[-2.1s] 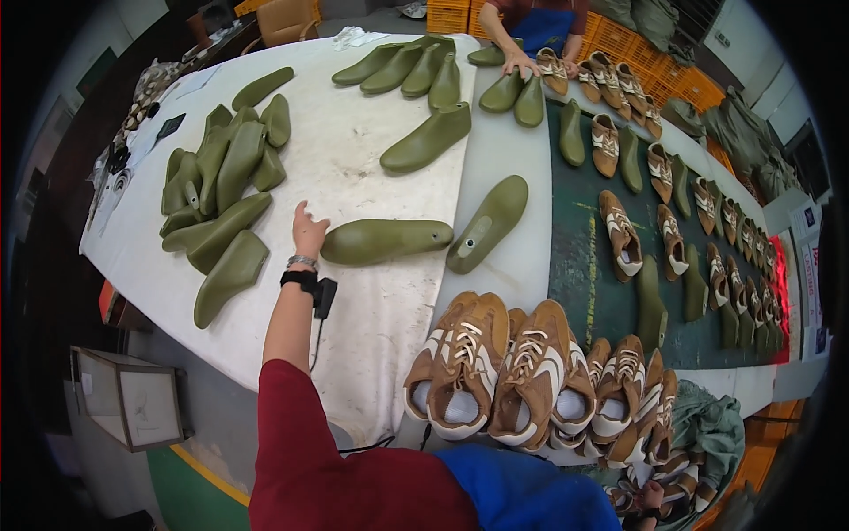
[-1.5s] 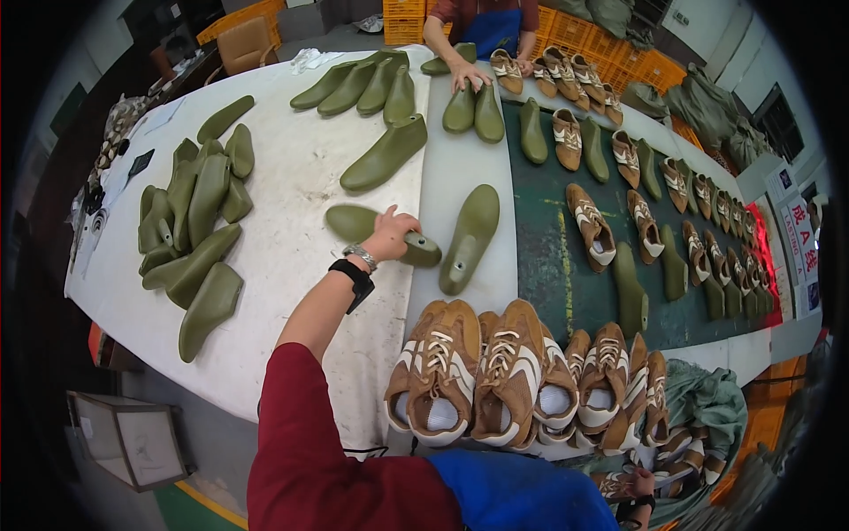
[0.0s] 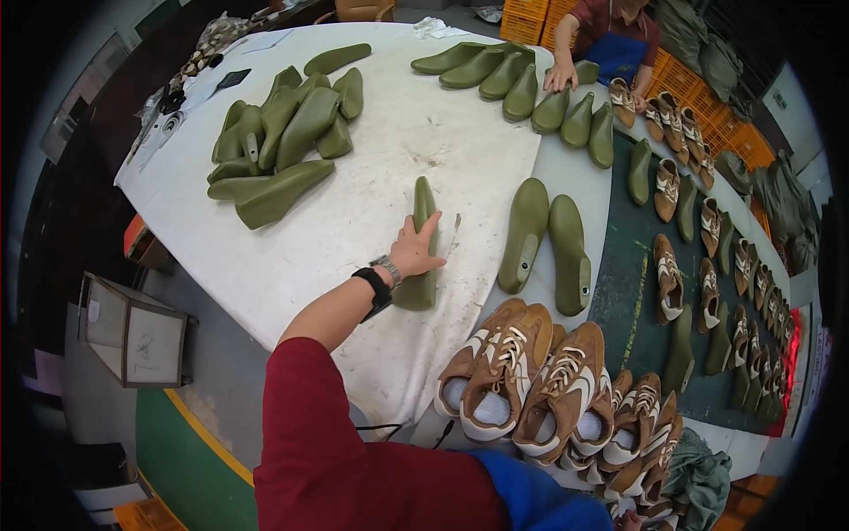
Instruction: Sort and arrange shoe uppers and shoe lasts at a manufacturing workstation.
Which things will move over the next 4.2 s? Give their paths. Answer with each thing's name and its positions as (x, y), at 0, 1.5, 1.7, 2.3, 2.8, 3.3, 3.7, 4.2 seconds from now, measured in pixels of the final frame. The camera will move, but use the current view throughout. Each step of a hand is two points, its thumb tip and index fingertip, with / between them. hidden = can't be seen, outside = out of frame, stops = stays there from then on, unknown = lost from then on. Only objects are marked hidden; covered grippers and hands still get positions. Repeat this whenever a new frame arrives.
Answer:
green plastic shoe last: (421, 248) (493, 245) stops
green plastic shoe last: (283, 194) (283, 199) (335, 213) (453, 253) stops
green plastic shoe last: (239, 189) (239, 189) (239, 189) (245, 203) (243, 201) (396, 280) (445, 328) (445, 328)
brown and white shoe upper: hidden hidden hidden hidden hidden (676, 462) (676, 481) (677, 475)
left hand: (439, 265)/(424, 212) (302, 245)/(265, 225) (342, 243)/(332, 245) (260, 195)/(243, 201) (259, 192)/(234, 208) (384, 306)/(371, 266) (572, 433)/(586, 395) (593, 478)/(600, 459)
right hand: (627, 518)/(629, 515) (622, 518)/(618, 520) (619, 518)/(614, 521) outside (632, 529)/(628, 530) (655, 482)/(660, 477) (635, 481)/(644, 470) (660, 500)/(666, 492)

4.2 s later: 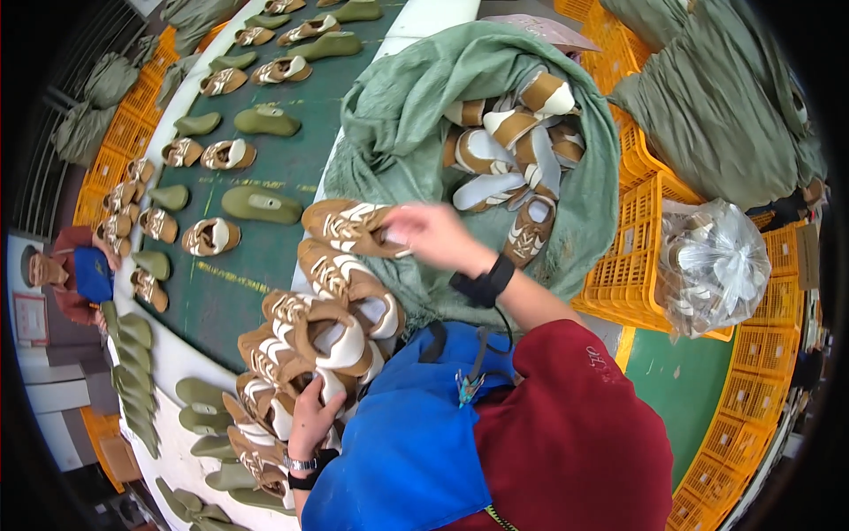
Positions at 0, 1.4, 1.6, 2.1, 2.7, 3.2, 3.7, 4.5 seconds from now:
brown and white shoe upper: hidden (289, 257) (250, 302) (256, 339) (264, 318) (168, 357) (158, 378) (158, 378)
left hand: (342, 396)/(328, 380) (307, 360)/(282, 307) (243, 383)/(238, 338) (169, 367)/(172, 346) (197, 387)/(202, 358) (159, 412)/(169, 388) (211, 411)/(209, 399) (297, 433)/(284, 410)
right hand: (404, 240)/(395, 226) (368, 253)/(329, 288) (289, 311)/(287, 303) (266, 383)/(251, 341) (269, 348)/(261, 323) (328, 267)/(323, 231) (521, 182)/(531, 165) (488, 173)/(503, 168)

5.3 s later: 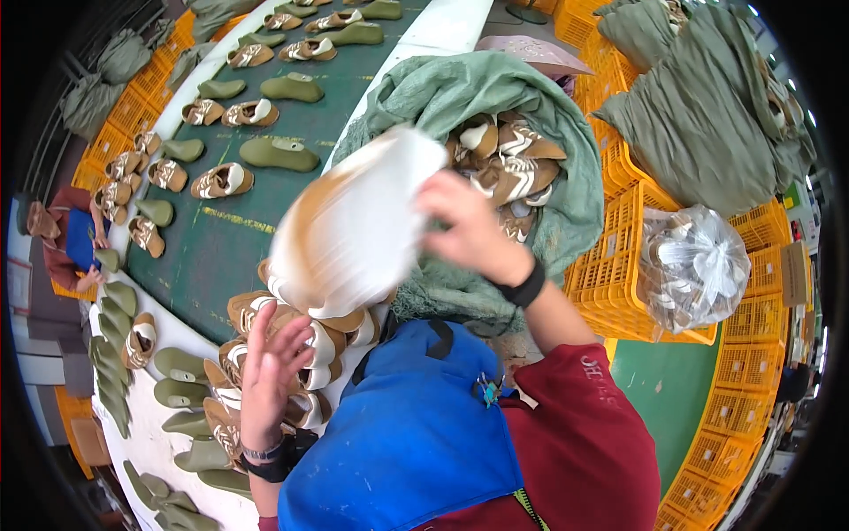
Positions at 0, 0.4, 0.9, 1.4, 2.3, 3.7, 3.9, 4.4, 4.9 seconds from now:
green plastic shoe last: (183, 365) (183, 365) (183, 365) (183, 365) (183, 365) (184, 363) (183, 354) (241, 215) (256, 195)
brown and white shoe upper: (356, 223) (277, 272) (268, 244) (301, 259) (284, 282) (131, 349) stops
left hand: (275, 353)/(281, 313) (206, 368)/(252, 326) (273, 353)/(216, 305) (268, 368)/(255, 365) (183, 380)/(218, 353) (201, 355)/(185, 356) (195, 348)/(187, 346) (265, 228)/(258, 218) (246, 301)/(240, 270)
right hand: (425, 231)/(422, 208) (303, 272)/(290, 270) (267, 344)/(243, 266) (269, 181)/(270, 162) (269, 190)/(250, 196) (462, 192)/(458, 189) (495, 210)/(491, 208) (466, 202)/(465, 196) (377, 190)/(370, 170)

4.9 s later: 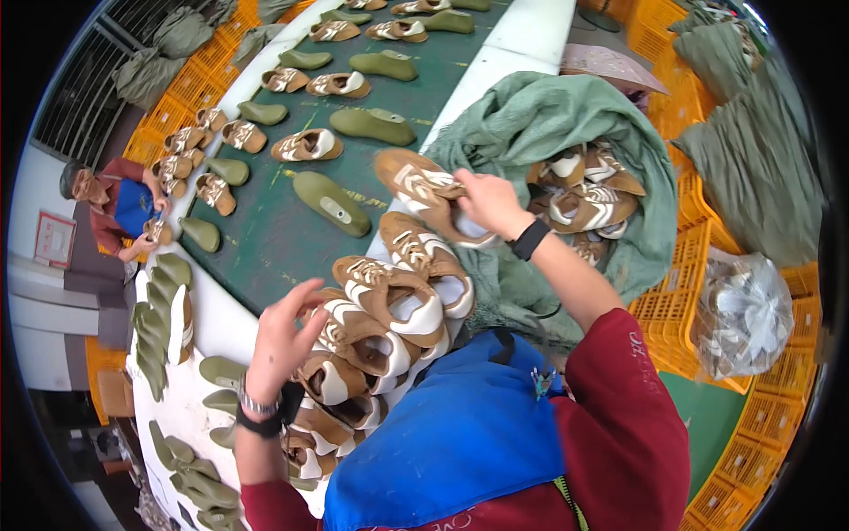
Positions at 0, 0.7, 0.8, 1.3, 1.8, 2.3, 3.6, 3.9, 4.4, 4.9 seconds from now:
brown and white shoe upper: (432, 196) (354, 319) (354, 318) (377, 311) (368, 300) (292, 287) (271, 193) stops
brown and white shoe upper: (588, 210) (588, 210) (588, 210) (588, 210) (588, 210) (588, 210) (585, 203) (579, 205) (533, 216) (302, 408)
left hand: (324, 312)/(318, 280) (327, 359)/(315, 336) (327, 360)/(312, 337) (337, 361)/(340, 335) (353, 375)/(365, 374) (285, 361)/(260, 340) (348, 371)/(344, 349) (361, 361)/(358, 343) (427, 340)/(411, 297) (325, 364)/(308, 352)
right hand: (461, 204)/(456, 182) (366, 355)/(348, 346) (367, 356)/(349, 349) (403, 345)/(388, 355) (403, 308)/(414, 282) (357, 367)/(335, 353) (579, 216)/(574, 227) (574, 206)/(581, 223) (557, 228)/(534, 211) (361, 356)/(330, 316)

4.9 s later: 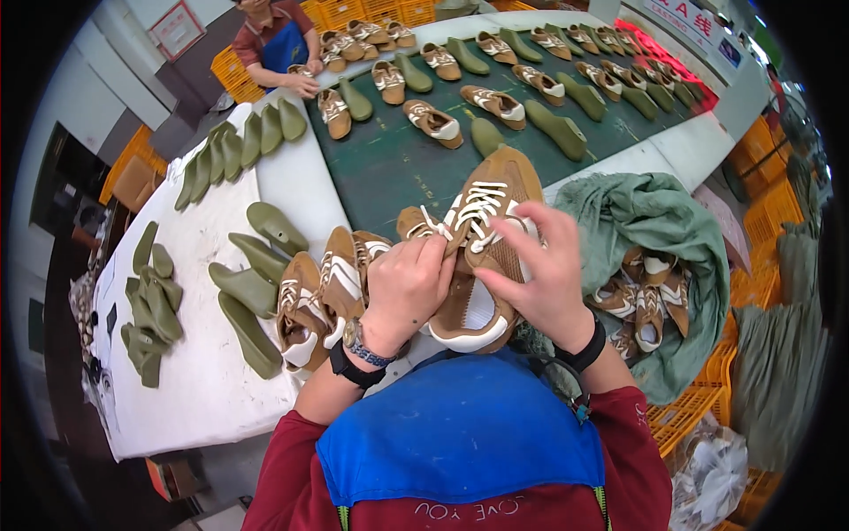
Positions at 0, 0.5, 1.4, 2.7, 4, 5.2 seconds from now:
brown and white shoe upper: (483, 246) (456, 235) (461, 270) (458, 259) (363, 213) (527, 126)
left hand: (447, 256)/(445, 235) (423, 263)/(417, 249) (449, 294)/(463, 262) (424, 315)/(441, 301) (347, 212)/(333, 194) (363, 281)/(363, 272)
right hand: (496, 266)/(515, 214) (458, 272)/(452, 250) (483, 298)/(488, 279) (484, 305)/(495, 292) (435, 260)/(426, 248) (558, 133)/(539, 124)

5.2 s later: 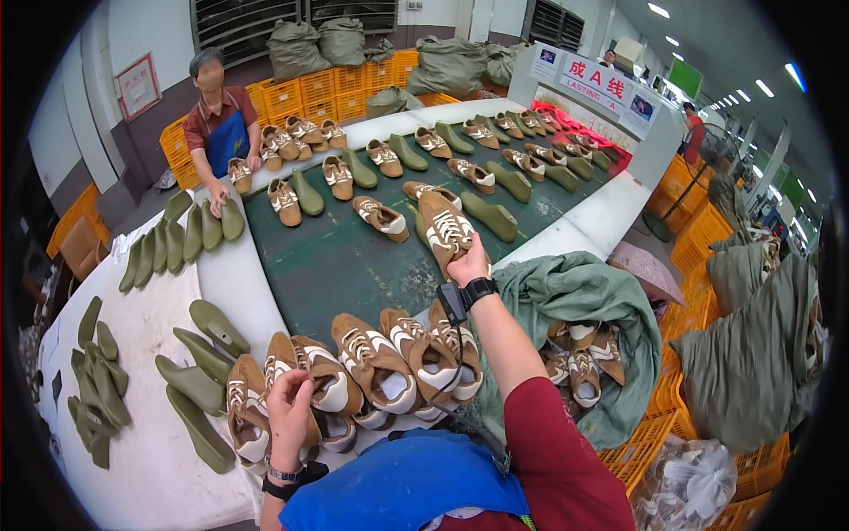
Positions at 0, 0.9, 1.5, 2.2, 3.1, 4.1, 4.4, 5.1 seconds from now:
brown and white shoe upper: (444, 228) (442, 239) (430, 247) (404, 234) (279, 342) (271, 360) (349, 246) (368, 234)
left hand: (307, 384)/(306, 375) (331, 392)/(328, 382) (332, 398)/(329, 389) (330, 395)/(329, 387) (274, 363)/(262, 342) (226, 342)/(241, 340) (213, 373)/(224, 388) (196, 480)/(210, 489)
right hand: (474, 230)/(456, 224) (468, 238)/(450, 233) (459, 244)/(443, 240) (436, 235)/(424, 230) (309, 321)/(296, 322) (350, 383)/(342, 354) (390, 262)/(380, 262) (389, 269)/(391, 250)

